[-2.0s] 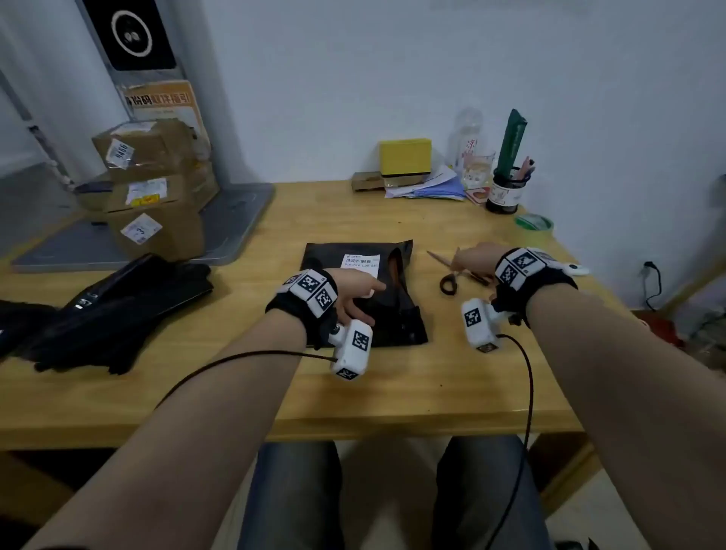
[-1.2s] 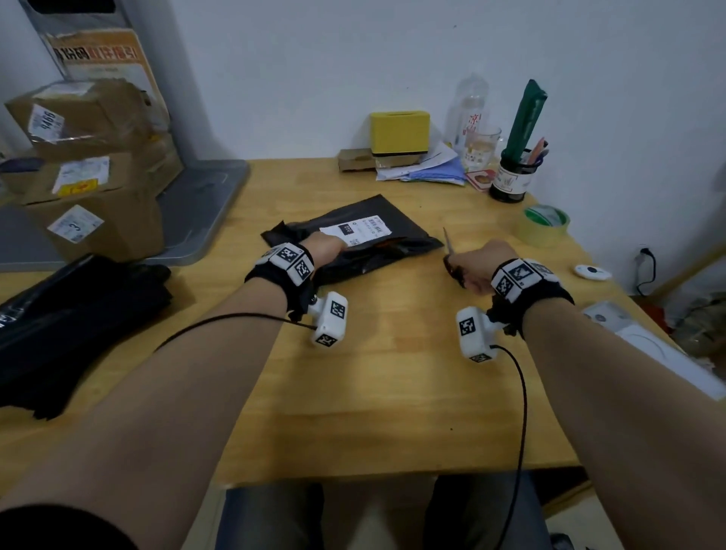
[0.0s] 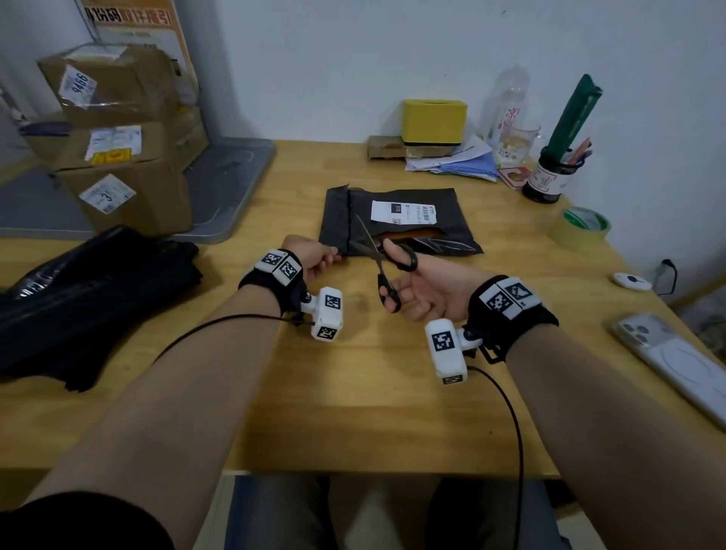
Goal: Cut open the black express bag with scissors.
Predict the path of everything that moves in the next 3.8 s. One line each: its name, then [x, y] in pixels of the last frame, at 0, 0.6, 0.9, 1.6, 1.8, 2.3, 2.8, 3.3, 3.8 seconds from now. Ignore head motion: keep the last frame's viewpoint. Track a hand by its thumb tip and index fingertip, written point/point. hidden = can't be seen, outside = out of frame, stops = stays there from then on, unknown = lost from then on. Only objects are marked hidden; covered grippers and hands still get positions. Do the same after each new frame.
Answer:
black express bag: [397, 221] [392, 225] [390, 227] [389, 227] [387, 228] [385, 230] [383, 233] [381, 236] [377, 239]
black-handled scissors: [383, 261] [375, 281] [358, 274] stops
white shipping label: [403, 212] [398, 216] [395, 217] [393, 219] [392, 221] [389, 222] [386, 225] [387, 229] [385, 233]
left hand: [334, 253]/[334, 258] [339, 254]/[334, 259] [337, 259]/[324, 259] [341, 261]/[335, 261] [342, 262]/[335, 262] [342, 268]/[338, 267] [342, 272]/[341, 271] [346, 282]/[344, 279] [347, 290]/[349, 288]
right hand: [381, 245]/[382, 297] [374, 263]/[378, 316] [353, 258]/[360, 308] [351, 250]/[358, 297] [351, 250]/[359, 295] [351, 251]/[360, 296] [345, 255]/[359, 298] [347, 255]/[360, 295] [346, 257]/[362, 293]

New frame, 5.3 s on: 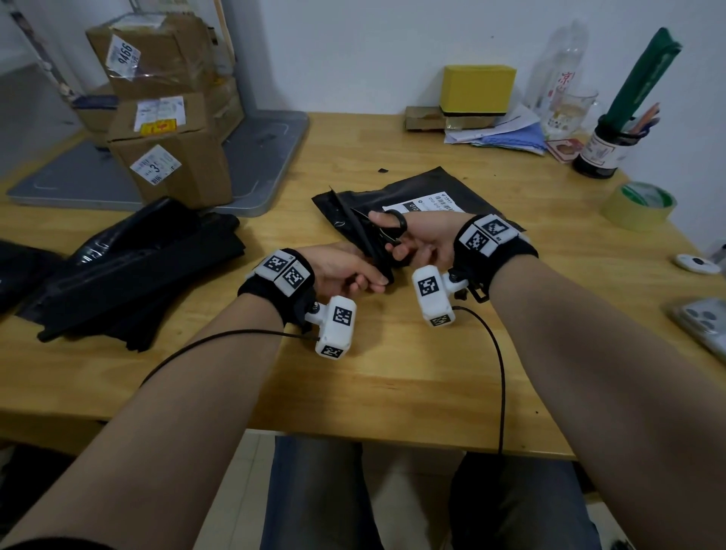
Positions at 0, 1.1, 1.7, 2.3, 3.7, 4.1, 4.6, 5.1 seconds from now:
black express bag: [406, 202] [422, 218] [421, 215] [411, 204] [390, 197] [389, 193] [383, 188] [388, 185]
black-handled scissors: [383, 229] [440, 252] [409, 251] [378, 232] [374, 224] [369, 218] [352, 206] [348, 198]
white shipping label: [424, 204] [427, 212] [427, 211] [424, 206] [415, 197] [417, 192] [416, 185] [418, 186]
left hand: [382, 285]/[382, 282] [356, 255]/[369, 229] [338, 222]/[331, 232] [349, 231]/[347, 234] [352, 240]/[350, 244] [353, 240]/[352, 243] [357, 250]/[355, 247] [354, 250]/[355, 248]
right hand: [366, 217]/[391, 248] [424, 244]/[448, 280] [396, 243]/[424, 284] [368, 211]/[385, 260] [353, 211]/[381, 241] [352, 207]/[377, 232] [334, 201]/[363, 225] [334, 191]/[358, 222]

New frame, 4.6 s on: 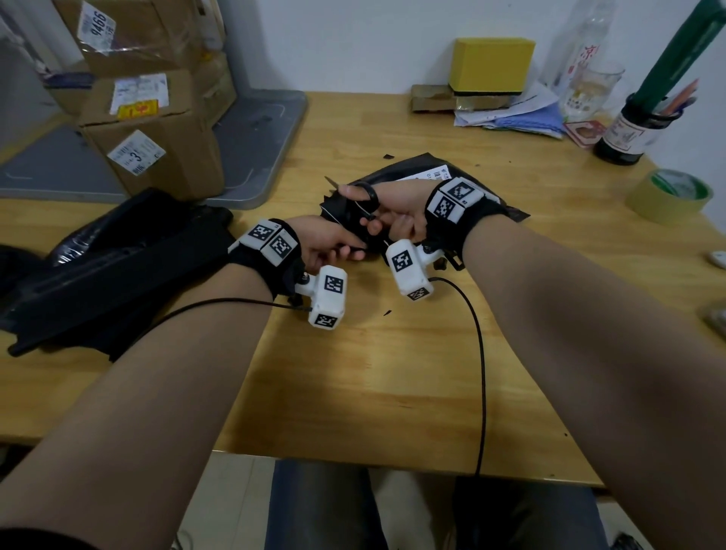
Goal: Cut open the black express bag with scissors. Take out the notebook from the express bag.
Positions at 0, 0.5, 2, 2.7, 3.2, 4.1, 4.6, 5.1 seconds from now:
black express bag: [391, 178] [397, 175] [427, 205] [437, 201] [433, 206] [438, 234] [428, 231] [427, 230]
black-handled scissors: [357, 200] [350, 192] [622, 264] stops
white shipping label: [429, 175] [430, 176] hidden [430, 198] [427, 200] [441, 221] stops
black plastic strip: hidden hidden [454, 167] [588, 186] [613, 224] stops
left hand: [362, 247]/[360, 245] [359, 247]/[360, 245] [487, 213]/[468, 209] [514, 207]/[515, 205] [423, 167]/[417, 173] [405, 234]/[390, 232] [411, 247]/[387, 253] [407, 247]/[386, 244]
right hand: [337, 193]/[369, 221] [337, 182]/[363, 217] [533, 197]/[525, 227] [591, 212]/[565, 229] [486, 202]/[473, 220] [470, 205]/[485, 217] [429, 246]/[427, 250] [427, 243]/[426, 248]

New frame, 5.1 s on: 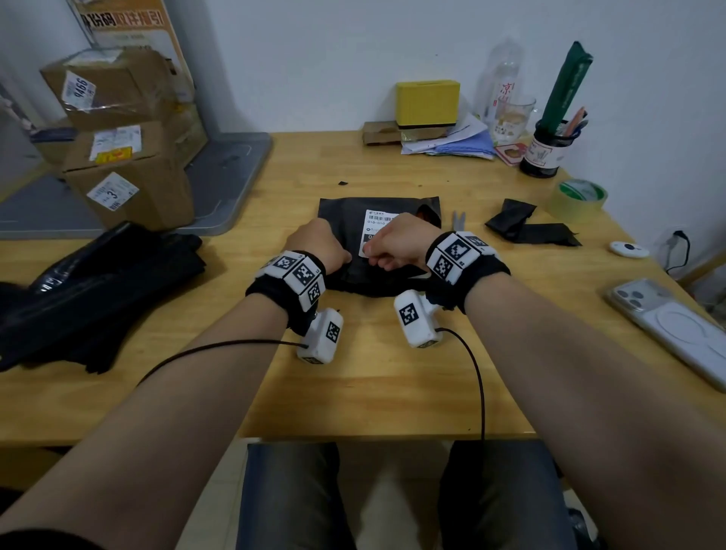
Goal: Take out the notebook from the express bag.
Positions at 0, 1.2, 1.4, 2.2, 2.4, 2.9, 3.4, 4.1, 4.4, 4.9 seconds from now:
black express bag: [369, 240] [380, 235] [382, 232] [377, 234] [378, 233] [376, 232] [375, 234] [375, 229] stops
white shipping label: [377, 229] [383, 199] [386, 197] [383, 194] [383, 193] [382, 196] [382, 198] [383, 207] stops
left hand: [353, 256]/[335, 256] [363, 225]/[361, 226] [364, 222]/[361, 219] [364, 221]/[358, 214] [364, 222]/[359, 214] [363, 224]/[359, 214] [363, 223]/[358, 212] [362, 223]/[357, 210] stops
right hand: [368, 251]/[369, 256] [376, 228]/[368, 223] [379, 226]/[374, 222] [371, 224]/[372, 225] [371, 224]/[373, 225] [374, 222]/[377, 230] [377, 218]/[379, 228] [381, 214]/[387, 222] [373, 220]/[386, 228] [384, 216]/[392, 224]

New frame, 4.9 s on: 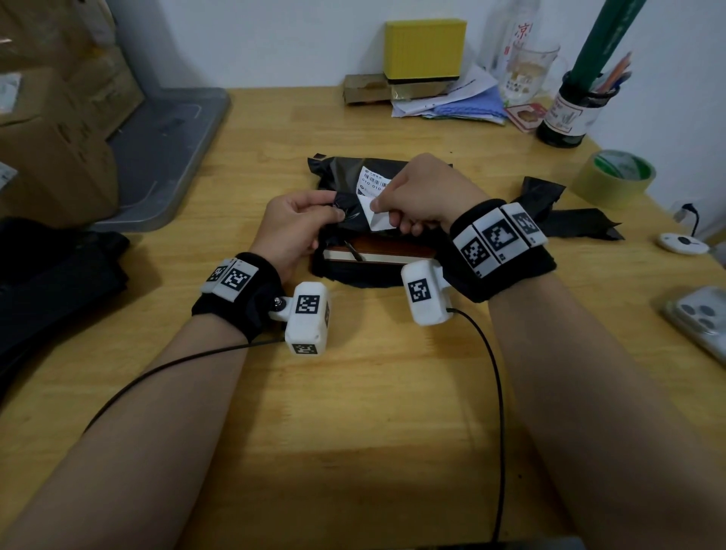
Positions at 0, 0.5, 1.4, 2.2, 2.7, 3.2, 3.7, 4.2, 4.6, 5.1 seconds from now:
black express bag: [363, 219] [366, 218] [373, 217] [377, 218] [378, 216] [381, 217] [382, 215] [383, 215] [382, 215] [375, 220]
white shipping label: [374, 196] [378, 196] [384, 196] [389, 196] [396, 191] [401, 187] [403, 182] [407, 180] [406, 178] [387, 191]
left hand: [338, 212]/[339, 198] [338, 212]/[338, 199] [337, 214]/[339, 198] [338, 215]/[337, 201] [339, 214]/[339, 201] [338, 216]/[338, 203] [342, 215]/[341, 202] [343, 217]/[341, 203] [338, 217]/[340, 204] [330, 214]/[326, 208]
right hand: [374, 204]/[385, 214] [382, 202]/[392, 211] [398, 195]/[400, 202] [411, 185]/[411, 195] [421, 177]/[421, 189] [430, 171]/[426, 186] [434, 165]/[433, 182] [438, 162]/[432, 177] [436, 159]/[430, 173] [391, 189]/[391, 210]

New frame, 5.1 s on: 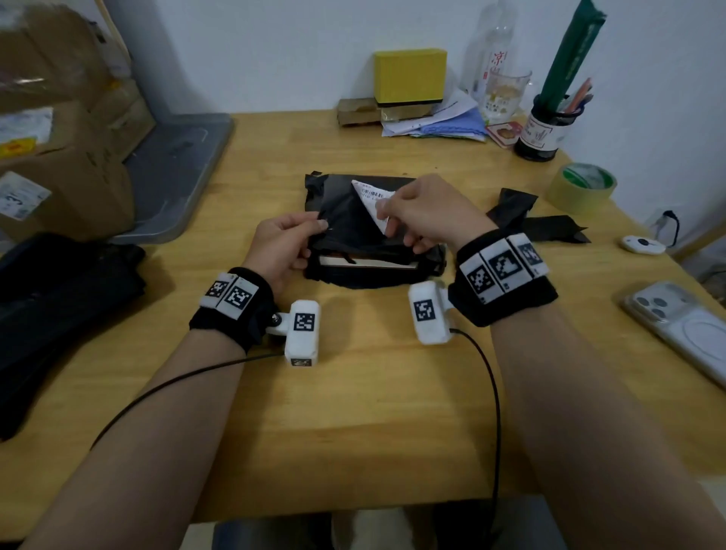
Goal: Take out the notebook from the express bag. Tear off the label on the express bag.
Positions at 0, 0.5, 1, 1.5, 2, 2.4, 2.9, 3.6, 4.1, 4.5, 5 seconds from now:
black express bag: [365, 229] [369, 228] [371, 220] [367, 209] [355, 200] [357, 187] [344, 185] [347, 218] [352, 212] [349, 212] [345, 205]
brown notebook: [368, 260] [368, 260] [368, 260] [372, 236] [359, 236] [381, 238] [377, 242] [451, 141] [477, 146] [469, 153] [469, 153]
white shipping label: [373, 203] [378, 209] [378, 209] [375, 195] [365, 191] [373, 183] [351, 185] [353, 211] [354, 201] stops
left hand: [325, 224]/[322, 219] [328, 235]/[338, 243] [321, 252]/[323, 253] [331, 226]/[334, 233] [306, 232]/[304, 246] [300, 204]/[301, 223] [281, 205]/[294, 224] [309, 219]/[313, 224] [299, 184]/[300, 188] [313, 200]/[311, 207] [325, 202]/[337, 200]
right hand: [377, 201]/[378, 219] [391, 261]/[390, 266] [411, 259]/[416, 257] [415, 239]/[422, 245] [394, 227]/[397, 232] [444, 232]/[457, 236] [458, 225]/[449, 249] [529, 164]/[514, 178] [486, 161]/[478, 163] [424, 162]/[410, 172] [348, 221]/[352, 228]

